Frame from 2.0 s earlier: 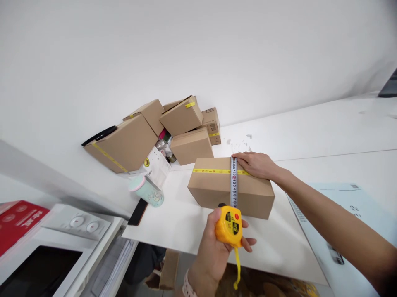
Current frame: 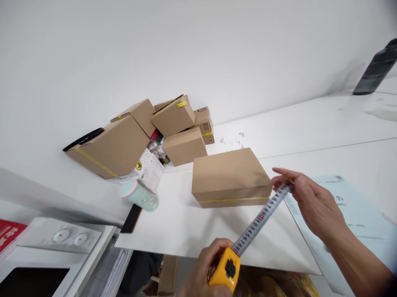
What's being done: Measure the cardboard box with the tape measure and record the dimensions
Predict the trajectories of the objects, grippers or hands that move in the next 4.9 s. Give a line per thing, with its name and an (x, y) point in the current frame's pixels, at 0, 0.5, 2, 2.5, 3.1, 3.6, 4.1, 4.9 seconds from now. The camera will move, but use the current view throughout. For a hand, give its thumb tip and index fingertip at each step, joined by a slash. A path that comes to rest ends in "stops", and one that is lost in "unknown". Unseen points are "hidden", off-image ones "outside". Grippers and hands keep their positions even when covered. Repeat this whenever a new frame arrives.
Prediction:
yellow tape measure: (226, 271) (250, 255) (209, 171) stops
black and clear pen: (319, 222) (319, 222) (343, 219) (349, 222) (342, 219) stops
left hand: outside/(229, 246) (268, 290)/(236, 210) (330, 287)/(313, 235) (322, 280)/(313, 236) stops
right hand: (291, 177)/(273, 169) (255, 232)/(240, 225) (315, 199)/(299, 198) (299, 207)/(312, 218) (300, 210)/(315, 222) stops

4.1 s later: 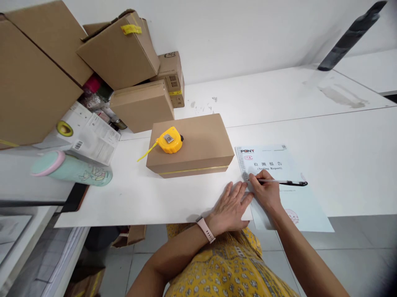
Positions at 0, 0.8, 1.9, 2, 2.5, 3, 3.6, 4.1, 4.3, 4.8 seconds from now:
black and clear pen: (279, 182) (280, 182) (280, 181) (280, 182) (282, 182) (282, 181) (282, 182) (289, 185) (261, 189) (256, 196)
left hand: (251, 222)/(252, 194) (251, 222)/(252, 194) (252, 221)/(252, 195) (252, 221)/(252, 195) (252, 221)/(252, 195) (251, 221)/(252, 194) (251, 221)/(252, 195) (251, 221)/(253, 196) (253, 224)/(253, 196) (184, 146)/(162, 127)
right hand: (250, 174)/(258, 183) (251, 175)/(258, 183) (252, 175)/(259, 183) (252, 175)/(258, 183) (252, 175)/(259, 183) (253, 176)/(259, 183) (254, 175)/(260, 183) (256, 172)/(261, 179) (259, 175)/(252, 167) (264, 176)/(258, 164)

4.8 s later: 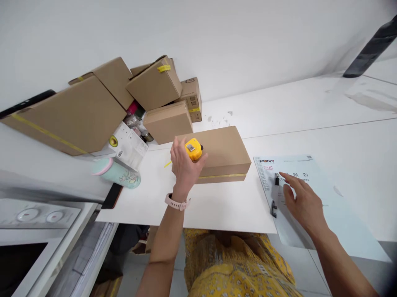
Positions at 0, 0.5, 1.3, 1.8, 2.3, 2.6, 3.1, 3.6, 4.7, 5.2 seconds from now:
yellow tape measure: (193, 149) (224, 184) (164, 150) (166, 150) (166, 148) (190, 176) (210, 176) (219, 187) (209, 187) (168, 182)
left hand: (204, 154)/(187, 137) (227, 187)/(221, 166) (161, 143)/(161, 147) (164, 144)/(165, 143) (162, 143)/(165, 147) (192, 185)/(195, 167) (205, 168)/(214, 172) (214, 177)/(223, 181) (203, 180)/(214, 179) (158, 180)/(163, 173)
right hand: (286, 186)/(279, 173) (265, 176)/(243, 186) (240, 135)/(247, 144) (237, 139)/(241, 146) (237, 140)/(243, 148) (238, 129)/(242, 134) (208, 126)/(213, 131) (209, 128)/(211, 133) (214, 116)/(215, 124) (252, 153)/(242, 149)

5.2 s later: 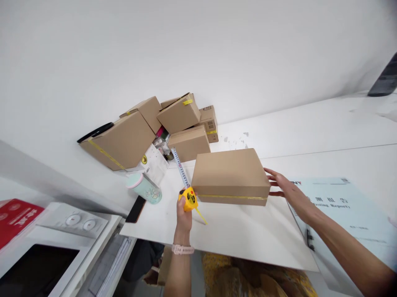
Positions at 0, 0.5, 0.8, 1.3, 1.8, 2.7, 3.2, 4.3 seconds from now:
cardboard box with yellow tape: (230, 177) (239, 179) (236, 175) (233, 178) (233, 178) (240, 209) (238, 196) (234, 182)
yellow tape measure: (189, 199) (184, 199) (231, 228) (225, 205) (230, 216) (171, 219) (174, 212) (237, 256)
left hand: (182, 195)/(186, 189) (185, 196)/(183, 185) (236, 223)/(234, 211) (225, 191)/(233, 199) (227, 199)/(239, 207) (159, 213)/(169, 204) (162, 206)/(174, 197) (251, 293)/(236, 218)
right hand: (275, 173)/(263, 169) (262, 153)/(262, 156) (259, 151)/(251, 148) (249, 148)/(240, 144) (242, 153)/(233, 152) (246, 170)/(240, 165) (279, 203)/(274, 174) (289, 186)/(280, 177)

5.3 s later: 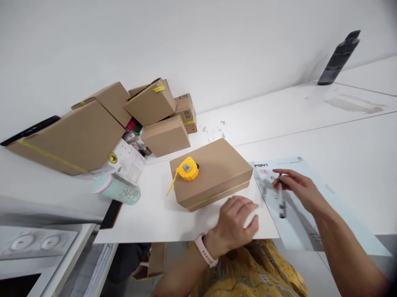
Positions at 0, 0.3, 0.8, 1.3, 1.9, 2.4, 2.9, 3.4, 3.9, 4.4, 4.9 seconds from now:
black and clear pen: (281, 196) (330, 188) (300, 191) (296, 190) (294, 190) (296, 190) stops
left hand: (257, 217)/(261, 204) (289, 247)/(279, 207) (285, 243)/(278, 206) stops
right hand: (280, 176)/(273, 173) (286, 179)/(282, 183) (266, 186)/(275, 194) stops

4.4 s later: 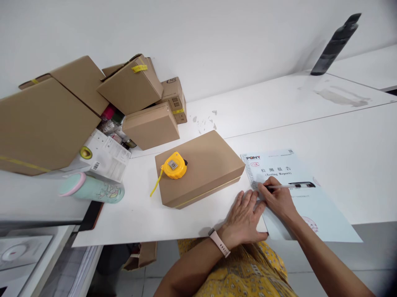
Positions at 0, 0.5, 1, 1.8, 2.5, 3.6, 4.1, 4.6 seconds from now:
yellow tape measure: (174, 166) (174, 166) (174, 166) (174, 166) (174, 166) (174, 166) (177, 165) (187, 177)
black and clear pen: (287, 186) (287, 186) (287, 186) (289, 185) (289, 185) (274, 196) (253, 191) (253, 191)
left hand: (270, 235)/(266, 202) (270, 235)/(265, 202) (270, 235)/(265, 202) (270, 235)/(265, 202) (270, 235)/(265, 202) (273, 239)/(267, 203) (184, 174)/(171, 158) (172, 181)/(185, 174)
right hand: (257, 183)/(265, 191) (257, 183)/(266, 191) (258, 184)/(266, 191) (259, 182)/(268, 190) (259, 183)/(267, 190) (268, 182)/(262, 175) (267, 183)/(260, 172) (274, 174)/(270, 166)

